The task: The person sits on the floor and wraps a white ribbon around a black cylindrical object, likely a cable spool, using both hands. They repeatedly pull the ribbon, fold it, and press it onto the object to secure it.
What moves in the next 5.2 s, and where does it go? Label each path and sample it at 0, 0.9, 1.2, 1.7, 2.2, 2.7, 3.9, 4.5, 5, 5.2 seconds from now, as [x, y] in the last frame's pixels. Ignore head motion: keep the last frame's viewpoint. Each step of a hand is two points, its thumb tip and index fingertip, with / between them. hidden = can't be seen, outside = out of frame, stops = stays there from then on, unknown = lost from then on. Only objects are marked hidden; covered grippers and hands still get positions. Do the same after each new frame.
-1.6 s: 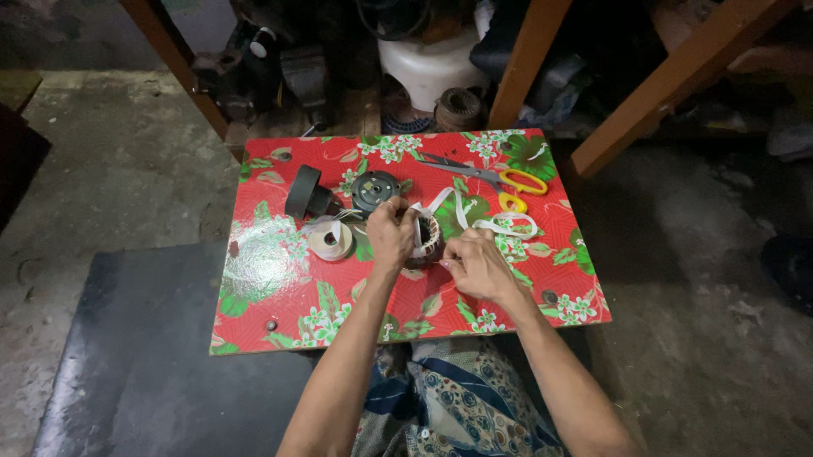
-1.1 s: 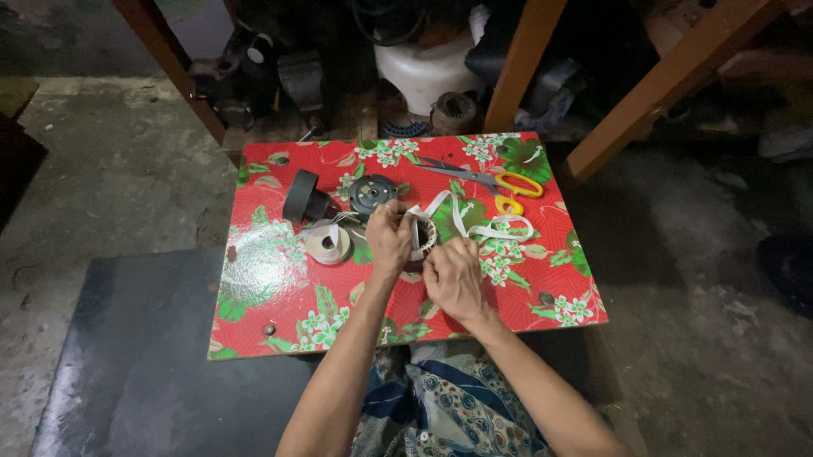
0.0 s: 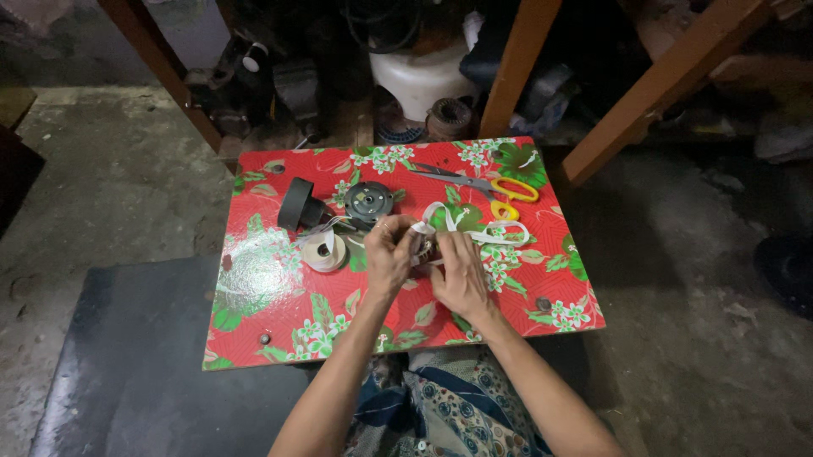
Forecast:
black cylindrical motor stator: [423, 250] [406, 249] stops
long white ribbon: [450, 221] [434, 265] [445, 262] [439, 265] [442, 264] [441, 236] [434, 270] [454, 160] [470, 183] [471, 185]
left hand: [417, 229]/[413, 227] [425, 273]/[428, 268] stops
right hand: [436, 266]/[440, 231] [421, 239]/[415, 228] [418, 247]/[409, 242] [413, 251]/[413, 244] [413, 247]/[415, 241] [413, 187]/[424, 187] [420, 247]/[420, 240] [494, 80]/[498, 82] [424, 246]/[414, 233] [425, 251]/[421, 245]

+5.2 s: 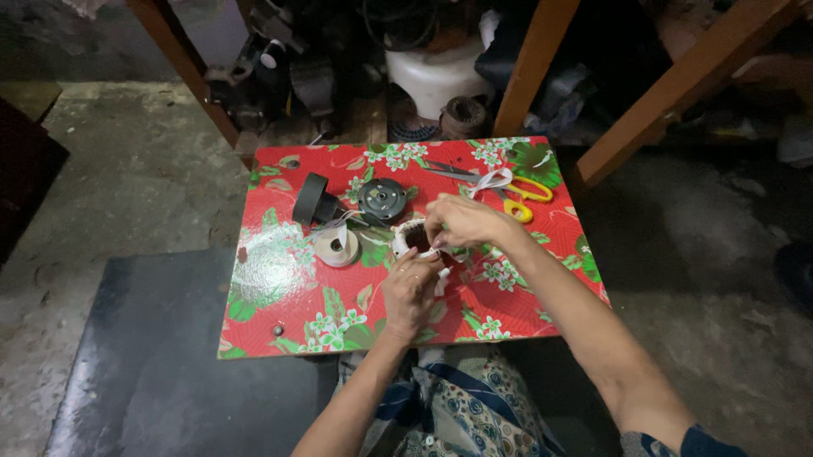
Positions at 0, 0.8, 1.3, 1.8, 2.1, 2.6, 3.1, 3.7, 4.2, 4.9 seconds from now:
long white ribbon: [485, 183] [431, 229] [433, 205] [434, 200] [454, 209] stops
left hand: [437, 273]/[439, 268] [437, 273]/[439, 266] [438, 273]/[440, 267] [439, 272]/[441, 268] [439, 278]/[440, 271] [441, 285]/[441, 276] [443, 280]/[442, 273] [439, 285]/[440, 274] [428, 277]/[405, 230] [436, 275]/[422, 217]
right hand: [437, 249]/[433, 243] [441, 210]/[439, 210] [438, 167]/[444, 165] [441, 187]/[451, 182] [437, 249]/[452, 266] [446, 265]/[434, 250] [442, 265]/[431, 256] [441, 268]/[431, 265] [449, 264]/[439, 260] [435, 242]/[437, 245]

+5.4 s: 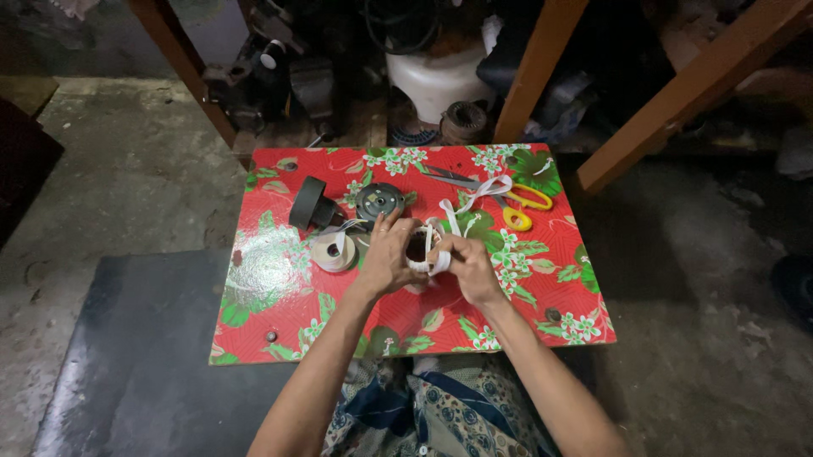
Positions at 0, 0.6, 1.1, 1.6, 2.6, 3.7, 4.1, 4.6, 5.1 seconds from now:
long white ribbon: [451, 217] [452, 220] [452, 220] [453, 222] [448, 218] [444, 201] [448, 196] [429, 218] [421, 217]
left hand: [428, 281]/[420, 223] [420, 246]/[411, 237] [433, 244]/[423, 242] [432, 230]/[423, 223] [422, 209]/[414, 213] [427, 190]/[427, 196] [431, 189]/[436, 190] [413, 226]/[402, 214] [424, 238]/[423, 236]
right hand: [434, 261]/[438, 262] [433, 284]/[433, 279] [435, 285]/[435, 278] [437, 291]/[436, 283] [447, 281]/[437, 277] [439, 259]/[437, 245] [426, 253]/[427, 247] [425, 216]/[431, 218] [429, 206]/[425, 213]

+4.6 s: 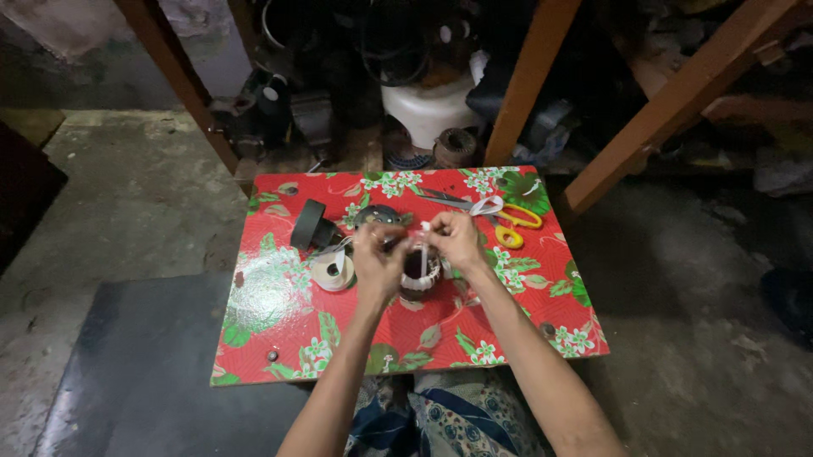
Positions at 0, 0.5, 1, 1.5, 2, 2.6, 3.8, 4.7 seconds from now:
left hand: [411, 242]/[400, 231] [421, 254]/[420, 253] [411, 246]/[416, 244] [415, 236]/[416, 238] [425, 269]/[416, 261] [430, 260]/[427, 248] [426, 253]/[421, 251] [418, 250]/[420, 247]
right hand: [421, 233]/[427, 235] [425, 224]/[422, 231] [422, 252]/[421, 237] [420, 258]/[416, 242] [422, 243]/[430, 249] [425, 245]/[423, 245] [428, 228]/[430, 232] [425, 270]/[418, 253]

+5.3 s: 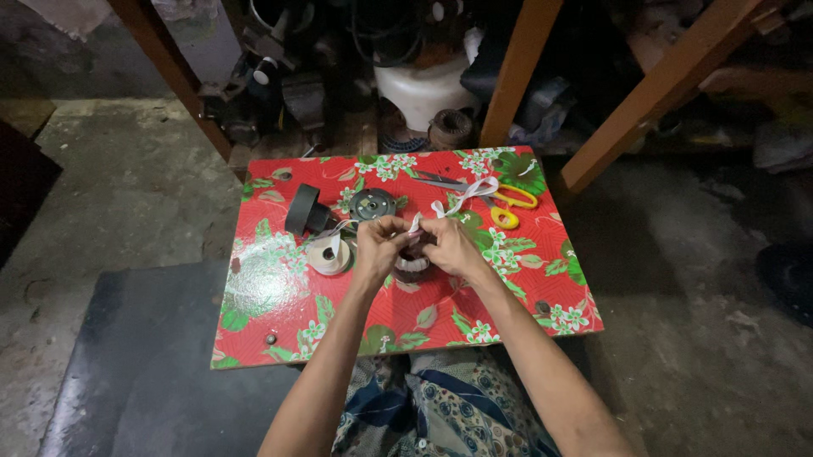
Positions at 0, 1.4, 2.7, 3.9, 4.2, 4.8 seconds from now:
left hand: [414, 232]/[414, 229] [436, 280]/[411, 258] [424, 277]/[409, 263] [411, 280]/[412, 267] [410, 284]/[411, 269] [413, 253]/[399, 241]
right hand: [424, 247]/[412, 239] [412, 230]/[417, 235] [401, 231]/[403, 227] stops

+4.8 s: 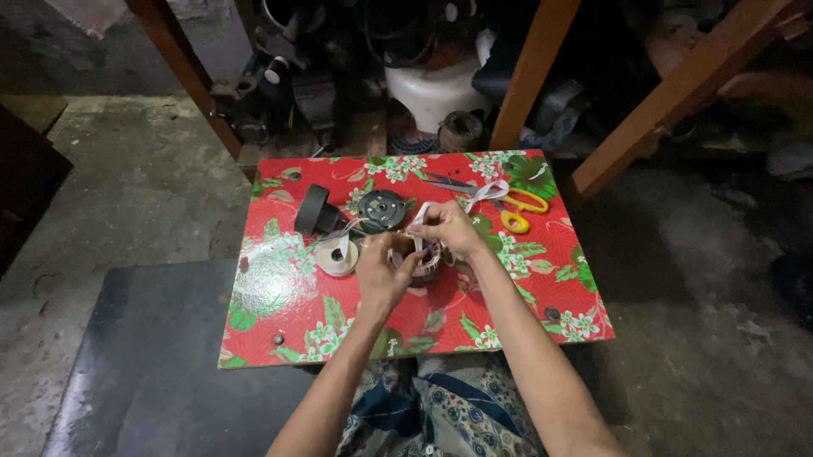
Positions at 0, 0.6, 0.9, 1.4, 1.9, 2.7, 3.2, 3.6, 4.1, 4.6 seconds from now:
long white ribbon: [422, 217] [426, 205] [417, 217] [446, 219] [455, 239] [449, 257] [449, 259] [447, 253] stops
left hand: [423, 255]/[408, 243] [418, 230]/[412, 228] [415, 224]/[407, 222] [415, 222]/[406, 225] [412, 222]/[401, 229] stops
right hand: [413, 230]/[416, 230] [413, 219]/[419, 221] [422, 221]/[426, 222] [467, 238]/[461, 226] [482, 229]/[477, 224] [468, 226]/[469, 227] [458, 287]/[456, 288] [449, 286]/[453, 283] [444, 281]/[450, 280] [440, 285]/[447, 282]

